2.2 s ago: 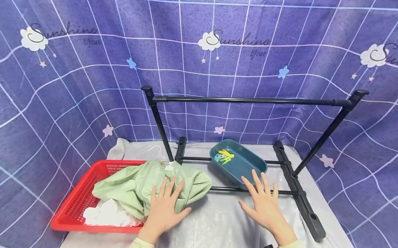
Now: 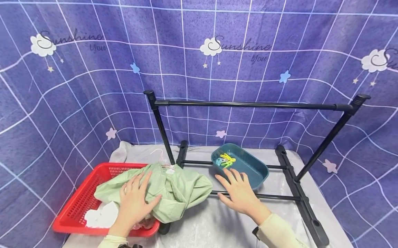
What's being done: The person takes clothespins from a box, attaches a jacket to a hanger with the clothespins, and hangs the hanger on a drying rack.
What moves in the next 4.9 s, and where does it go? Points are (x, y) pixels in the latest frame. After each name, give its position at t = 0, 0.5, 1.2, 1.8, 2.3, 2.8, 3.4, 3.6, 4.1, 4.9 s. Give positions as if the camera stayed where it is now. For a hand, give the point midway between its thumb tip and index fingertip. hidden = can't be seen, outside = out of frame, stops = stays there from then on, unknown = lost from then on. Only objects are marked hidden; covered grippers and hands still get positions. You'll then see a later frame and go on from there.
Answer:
left hand: (151, 183) (147, 182) (144, 180) (138, 180) (134, 179) (130, 178) (129, 178) (129, 178) (131, 181) (131, 175)
right hand: (213, 185) (208, 183) (206, 181) (204, 182) (203, 182) (201, 182) (200, 182) (199, 182) (198, 182) (195, 179)

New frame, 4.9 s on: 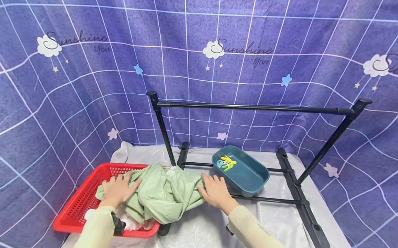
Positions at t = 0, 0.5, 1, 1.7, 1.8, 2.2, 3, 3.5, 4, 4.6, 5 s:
pink clothes hanger: (163, 163) (163, 163) (163, 163) (161, 164) (162, 164) (160, 162) (155, 159) (153, 159) (152, 159) stops
left hand: (132, 175) (134, 175) (135, 176) (135, 177) (135, 177) (134, 176) (132, 176) (131, 176) (129, 178) (127, 180) (126, 181)

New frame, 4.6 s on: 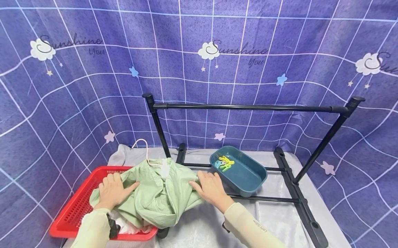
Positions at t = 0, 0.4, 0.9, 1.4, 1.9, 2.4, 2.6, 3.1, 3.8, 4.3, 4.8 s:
left hand: (125, 183) (123, 184) (122, 183) (122, 181) (123, 181) (125, 180) (125, 180) (125, 181) (121, 178) (116, 176) (112, 175)
right hand: (191, 182) (192, 181) (191, 176) (191, 175) (192, 174) (190, 174) (190, 174) (190, 175) (191, 175) (193, 176) (195, 177)

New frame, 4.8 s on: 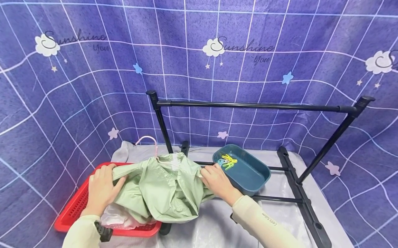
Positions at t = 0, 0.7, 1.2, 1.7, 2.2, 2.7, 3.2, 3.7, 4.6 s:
pink clothes hanger: (157, 156) (159, 155) (160, 155) (160, 156) (159, 157) (161, 156) (161, 155) (164, 155) (167, 156)
left hand: (116, 172) (107, 174) (103, 174) (100, 177) (99, 179) stops

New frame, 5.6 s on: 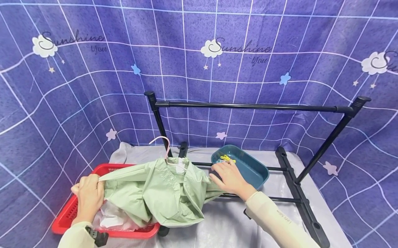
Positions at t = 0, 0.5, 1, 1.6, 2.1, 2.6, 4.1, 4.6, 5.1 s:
right hand: (207, 173) (213, 163) (218, 158) (221, 156) (223, 155) (223, 156) (223, 162) (221, 164) (219, 166)

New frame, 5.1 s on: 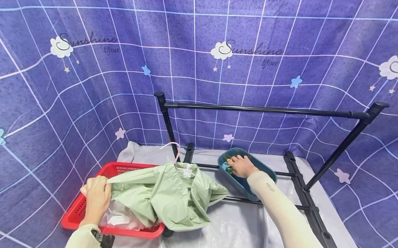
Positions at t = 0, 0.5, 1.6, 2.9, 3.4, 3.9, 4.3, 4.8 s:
right hand: (226, 169) (224, 169) (229, 173) (233, 174) (235, 175) (235, 175) (235, 173) (235, 171)

